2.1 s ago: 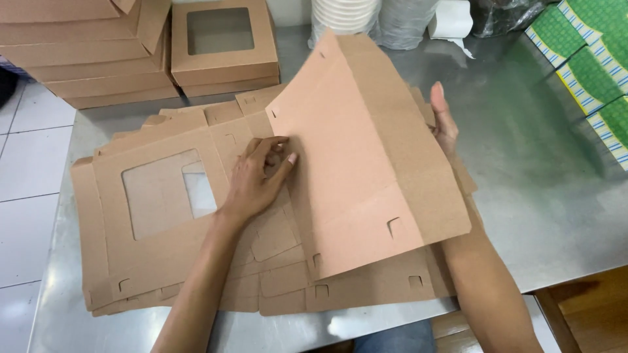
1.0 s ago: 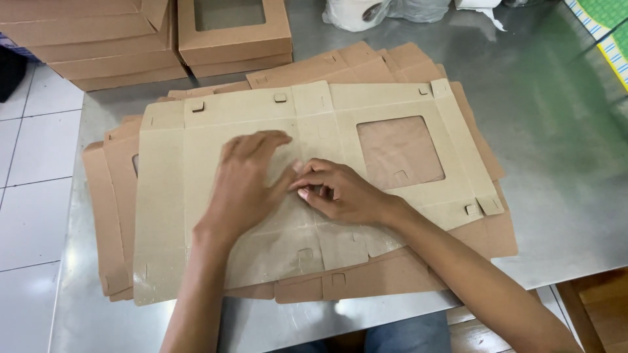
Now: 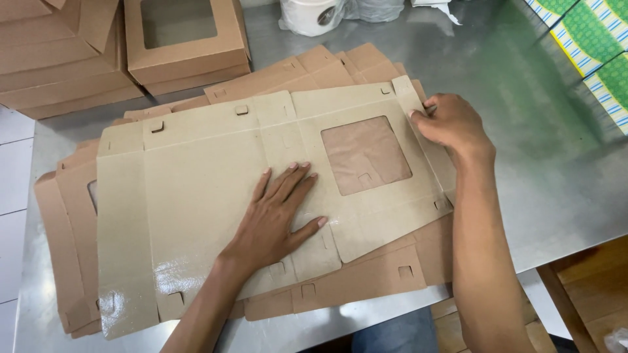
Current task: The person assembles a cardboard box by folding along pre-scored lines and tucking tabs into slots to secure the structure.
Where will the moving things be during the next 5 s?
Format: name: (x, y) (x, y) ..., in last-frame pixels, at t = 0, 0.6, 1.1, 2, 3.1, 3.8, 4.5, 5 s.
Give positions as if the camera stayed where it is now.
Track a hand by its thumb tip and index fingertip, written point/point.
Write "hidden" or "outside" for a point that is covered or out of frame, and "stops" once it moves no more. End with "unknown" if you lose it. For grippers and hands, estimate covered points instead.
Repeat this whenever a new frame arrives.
windowed cardboard box blank: (280, 186) (277, 183) (265, 190) (220, 198) (206, 198) (206, 201) (213, 196) (203, 202)
left hand: (324, 220)/(319, 178) (319, 218)/(311, 177) (324, 219)/(312, 175) (138, 149)/(136, 126) (292, 190)/(289, 160) stops
right hand: (411, 116)/(425, 111) (443, 76)/(428, 80) (339, 130)/(317, 133) (286, 181)/(278, 154) (294, 197)/(294, 171) (309, 239)/(312, 205) (295, 132)/(294, 115) (304, 216)/(299, 189)

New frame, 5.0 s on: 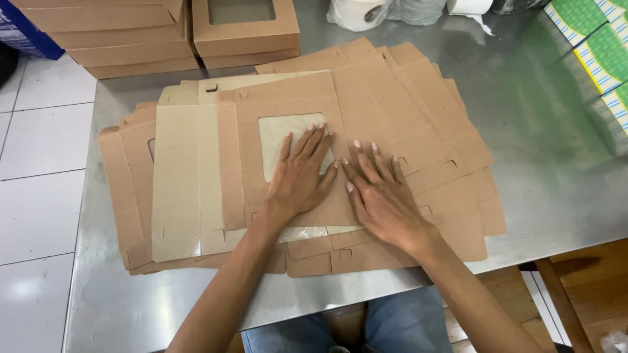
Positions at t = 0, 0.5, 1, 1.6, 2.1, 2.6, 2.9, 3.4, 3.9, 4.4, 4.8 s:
windowed cardboard box blank: (255, 167) (253, 164) (257, 163) (256, 162) (256, 163) (258, 163) (259, 164) (257, 163) (282, 157) (340, 156) (330, 153)
left hand: (338, 164)/(333, 137) (336, 163)/(333, 134) (339, 163)/(334, 135) (338, 163)/(334, 135) (337, 164)/(332, 137) (244, 131)/(211, 108) (240, 128)/(217, 113) (239, 121)/(219, 106) (190, 97)/(238, 85) (415, 230)/(426, 208) (345, 256)/(373, 232)
right hand: (349, 186)/(342, 163) (356, 219)/(350, 189) (343, 151)/(340, 138) (336, 127)/(330, 108) (387, 180)/(362, 169) (388, 180)/(368, 177) (386, 178)/(365, 177) (382, 181)/(360, 179) (380, 176)/(362, 160) (364, 174)/(362, 139) (367, 168)/(356, 148)

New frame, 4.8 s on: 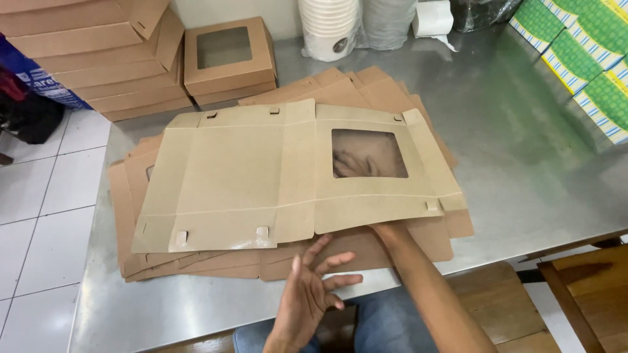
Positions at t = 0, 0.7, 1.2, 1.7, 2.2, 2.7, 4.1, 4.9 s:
windowed cardboard box blank: (297, 169) (290, 170) (245, 169) (251, 169) (273, 186) (279, 191) (288, 181) (292, 187)
left hand: (296, 256)/(331, 236) (290, 208)/(309, 221) (243, 203)/(239, 248) (228, 42)/(244, 63) (322, 182)/(304, 155) (245, 145)/(225, 123) (301, 166)/(293, 140) (317, 184)/(311, 152)
right hand: (331, 179)/(323, 163) (402, 145)/(472, 130) (400, 168)/(414, 160) (398, 109)/(404, 111) (385, 138)/(388, 132) (397, 137)/(397, 135) (400, 131)/(398, 133) (348, 175)/(335, 142)

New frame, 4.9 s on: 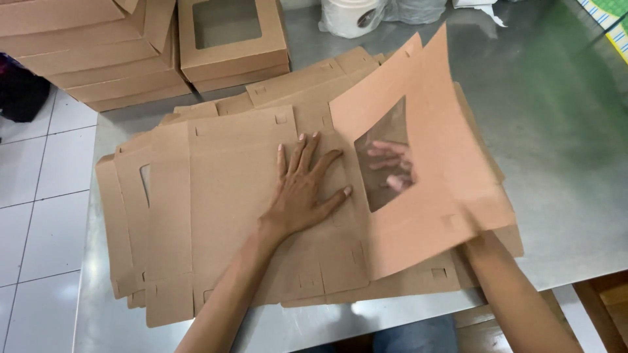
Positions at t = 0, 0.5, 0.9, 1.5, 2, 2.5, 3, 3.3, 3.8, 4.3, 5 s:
windowed cardboard box blank: (319, 196) (243, 202) (244, 211) (249, 210) stops
left hand: (349, 194)/(341, 154) (130, 117)/(167, 87) (310, 179)/(316, 146) (336, 192)/(325, 152) (333, 188)/(326, 151) (333, 190)/(327, 153) (337, 199)/(325, 150) (337, 202)/(329, 154) (338, 199)/(329, 154) stops
right hand: (385, 185)/(370, 143) (317, 252)/(320, 142) (316, 234)/(311, 160) (346, 148)/(324, 133) (374, 194)/(348, 176) (355, 208)/(354, 206) (343, 196)/(347, 120) (339, 137)/(354, 113) (334, 151)/(350, 112) (350, 211)/(347, 138) (334, 211)/(339, 146)

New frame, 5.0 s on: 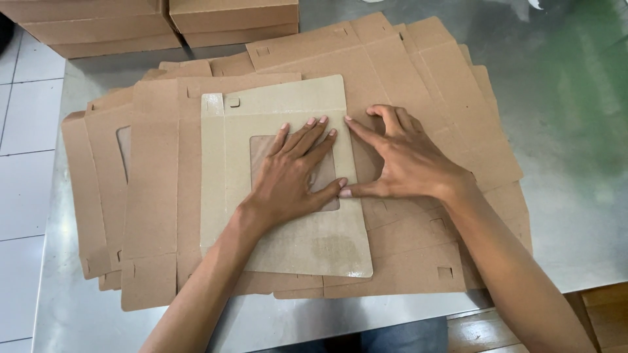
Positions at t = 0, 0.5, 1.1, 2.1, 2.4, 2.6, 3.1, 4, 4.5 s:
windowed cardboard box blank: (243, 186) (243, 186) (237, 190) (243, 190) (241, 187) (241, 185) (246, 180) (238, 64) (280, 74)
left hand: (343, 184)/(338, 133) (338, 172)/(338, 132) (340, 172)/(336, 132) (339, 173)/(337, 134) (324, 152)/(319, 111) (248, 110)/(236, 87) (230, 113)/(205, 99) unknown
right hand: (340, 201)/(350, 127) (346, 166)/(347, 148) (346, 268)/(350, 220) (341, 133)/(333, 119) (340, 129)/(330, 107) (339, 129)/(330, 106) (339, 129)/(332, 109) (348, 208)/(344, 172) (437, 75)/(422, 54)

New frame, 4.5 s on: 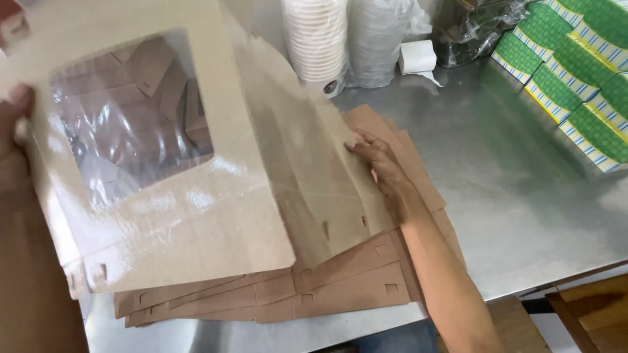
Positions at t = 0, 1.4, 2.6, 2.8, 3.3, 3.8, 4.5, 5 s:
windowed cardboard box blank: (240, 157) (222, 209) (219, 208) (214, 206) (216, 205) (212, 198) stops
left hand: (25, 88)/(15, 106) (320, 200)/(323, 176) (323, 200)/(322, 171) (323, 192)/(321, 177) (309, 177)/(309, 171) (300, 181)/(305, 169) (301, 183)/(309, 181) (300, 185)/(307, 186)
right hand: (348, 143)/(343, 131) (337, 166)/(332, 146) (349, 190)/(349, 189) (333, 187)/(332, 175) (333, 234)/(321, 210) (327, 194)/(319, 199) (321, 182)/(315, 189) (324, 182)/(317, 188)

